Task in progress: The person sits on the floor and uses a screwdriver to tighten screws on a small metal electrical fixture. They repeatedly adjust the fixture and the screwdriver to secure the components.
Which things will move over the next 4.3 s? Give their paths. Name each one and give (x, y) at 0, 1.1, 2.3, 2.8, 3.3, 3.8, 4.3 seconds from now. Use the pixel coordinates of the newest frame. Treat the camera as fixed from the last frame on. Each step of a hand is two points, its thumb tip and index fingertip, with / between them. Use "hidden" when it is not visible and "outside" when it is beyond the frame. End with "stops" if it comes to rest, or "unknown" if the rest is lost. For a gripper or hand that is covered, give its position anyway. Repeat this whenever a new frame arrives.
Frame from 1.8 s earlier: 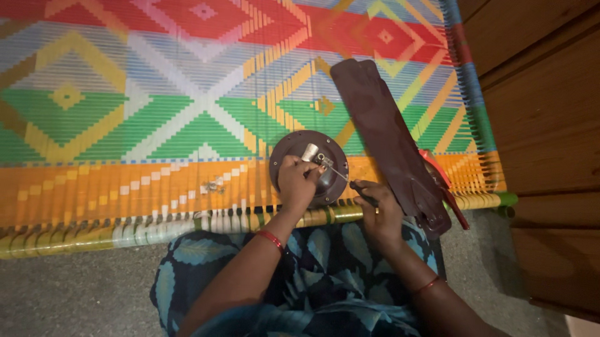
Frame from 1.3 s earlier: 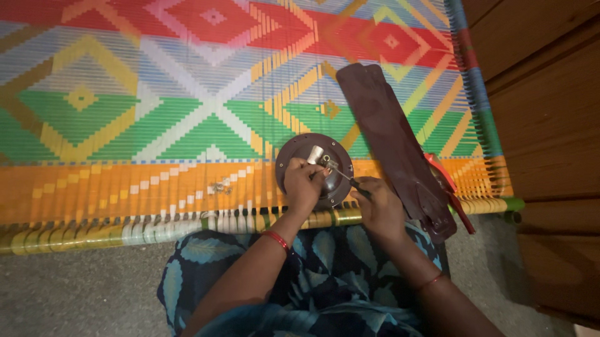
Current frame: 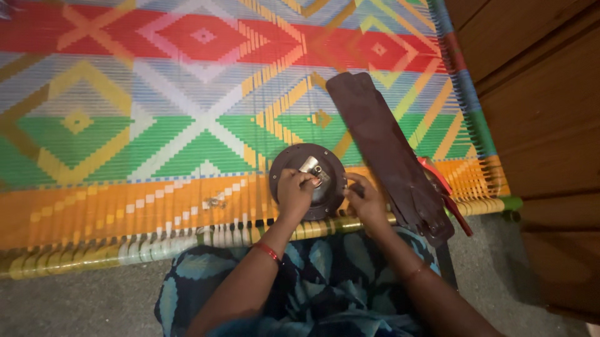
black-handled screwdriver: (354, 188) (331, 188) (335, 188) (335, 199) (344, 184) (355, 151) (345, 153)
left hand: (316, 181)/(314, 180) (319, 184)/(314, 181) (312, 196)/(310, 197) (319, 198)/(311, 187) (309, 194)/(301, 185) (299, 189)/(301, 177) (308, 182)/(300, 170)
right hand: (345, 194)/(345, 179) (323, 188)/(324, 178) (326, 185)/(325, 174) (325, 198)/(326, 190) (337, 188)/(339, 172) (376, 140)/(379, 129) (359, 150)/(366, 136)

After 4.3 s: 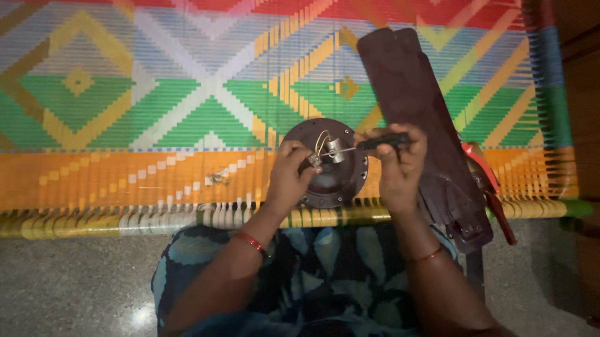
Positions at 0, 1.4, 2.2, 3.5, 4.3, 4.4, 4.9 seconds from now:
round dark brown fan motor with capacitor and wires: (323, 163) (318, 165) (318, 164) (315, 169) stops
black-handled screwdriver: (364, 145) (349, 150) (343, 162) (346, 157) (374, 167) (368, 169) (340, 179)
left hand: (319, 169)/(310, 154) (309, 166)/(310, 152) (307, 167)/(312, 154) (306, 166)/(311, 157) (309, 173)/(312, 162) stops
right hand: (381, 145)/(394, 126) (370, 152)/(381, 120) (338, 166)/(342, 144) (331, 156)/(340, 150) (413, 160)/(411, 156) (400, 163)/(403, 156) (333, 181)/(340, 165)

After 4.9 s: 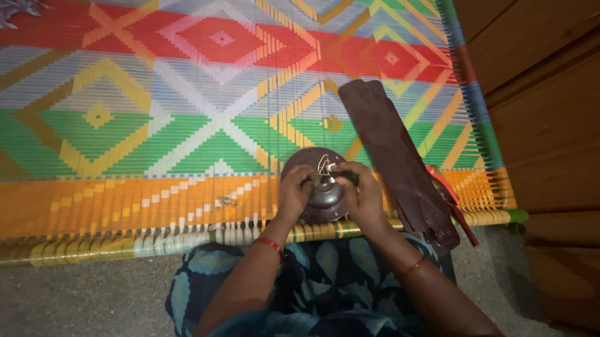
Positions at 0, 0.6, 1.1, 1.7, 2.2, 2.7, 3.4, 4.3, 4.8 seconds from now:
black-handled screwdriver: (345, 175) (341, 176) (343, 175) (342, 173) (331, 174) (338, 164) (368, 175) (353, 177) (347, 179)
right hand: (340, 177)/(344, 165) (337, 179)/(339, 166) (338, 178)/(341, 164) (334, 173)/(340, 165) (321, 176)/(327, 167) (325, 166)/(333, 158) (376, 166)/(396, 160) (346, 178)/(363, 168) (336, 178)/(350, 168)

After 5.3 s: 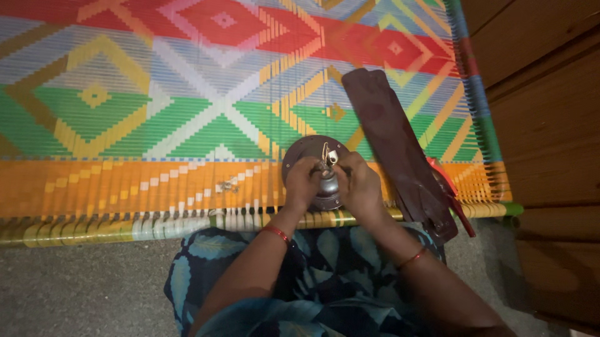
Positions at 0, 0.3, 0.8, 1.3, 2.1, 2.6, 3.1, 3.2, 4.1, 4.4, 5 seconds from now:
black-handled screwdriver: (345, 170) (352, 167) (363, 162) (357, 162) (352, 166) (351, 167) (348, 166) (348, 165) (355, 165) (344, 171) (371, 162)
right hand: (335, 169)/(341, 162) (332, 178)/(325, 176) (365, 158)/(384, 147) (352, 161)/(366, 150) (343, 166)/(354, 158) (342, 168)/(355, 160) (338, 165)/(347, 157) (339, 165)/(346, 158) (343, 161)/(354, 155) (343, 174)/(348, 173) (386, 158)/(401, 146)

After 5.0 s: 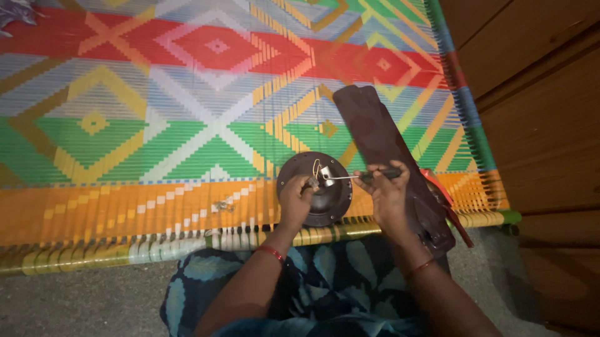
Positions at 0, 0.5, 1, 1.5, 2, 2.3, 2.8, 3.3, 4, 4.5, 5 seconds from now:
black-handled screwdriver: (363, 176) (347, 170) (346, 166) (334, 176) (335, 180) (343, 168) (353, 169) (351, 169) (348, 189) (344, 182) (344, 188)
left hand: (310, 188)/(312, 179) (309, 188)/(312, 181) (309, 189)/(311, 183) (308, 189)/(312, 181) (308, 189)/(311, 184) (306, 191)/(310, 184) (310, 190)/(313, 183) (310, 191)/(313, 184) (305, 186)/(304, 177) (322, 205)/(317, 191) (341, 224)/(326, 192)
right hand: (377, 172)/(392, 159) (357, 168)/(369, 152) (343, 165)/(355, 151) (322, 176)/(330, 170) (326, 184)/(325, 179) (352, 161)/(358, 152) (365, 160)/(375, 153) (354, 162)/(364, 156) (338, 190)/(342, 180) (336, 185)/(340, 164) (339, 189)/(337, 175)

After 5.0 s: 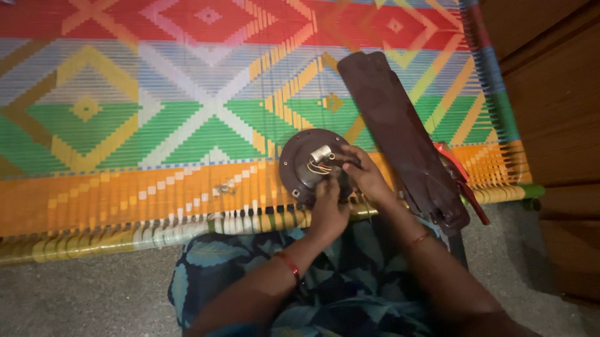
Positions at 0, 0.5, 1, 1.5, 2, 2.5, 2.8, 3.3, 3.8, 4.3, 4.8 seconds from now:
left hand: (348, 204)/(332, 170) (342, 231)/(341, 225) (323, 175)/(318, 144) (320, 174)/(318, 143) (317, 174)/(322, 142) (318, 176)/(319, 146) (318, 176)/(319, 145) (319, 162)/(321, 144) (318, 159)/(322, 149) (317, 159)/(321, 149) (307, 156)/(304, 140)
right hand: (346, 167)/(344, 150) (352, 161)/(354, 149) (345, 167)/(349, 159) (335, 164)/(337, 162) (339, 163)/(341, 162) (337, 163)/(338, 161) (336, 161)/(336, 160) (337, 162)/(336, 162) (336, 158)/(336, 157) (335, 159)/(335, 157) (338, 157)/(334, 146)

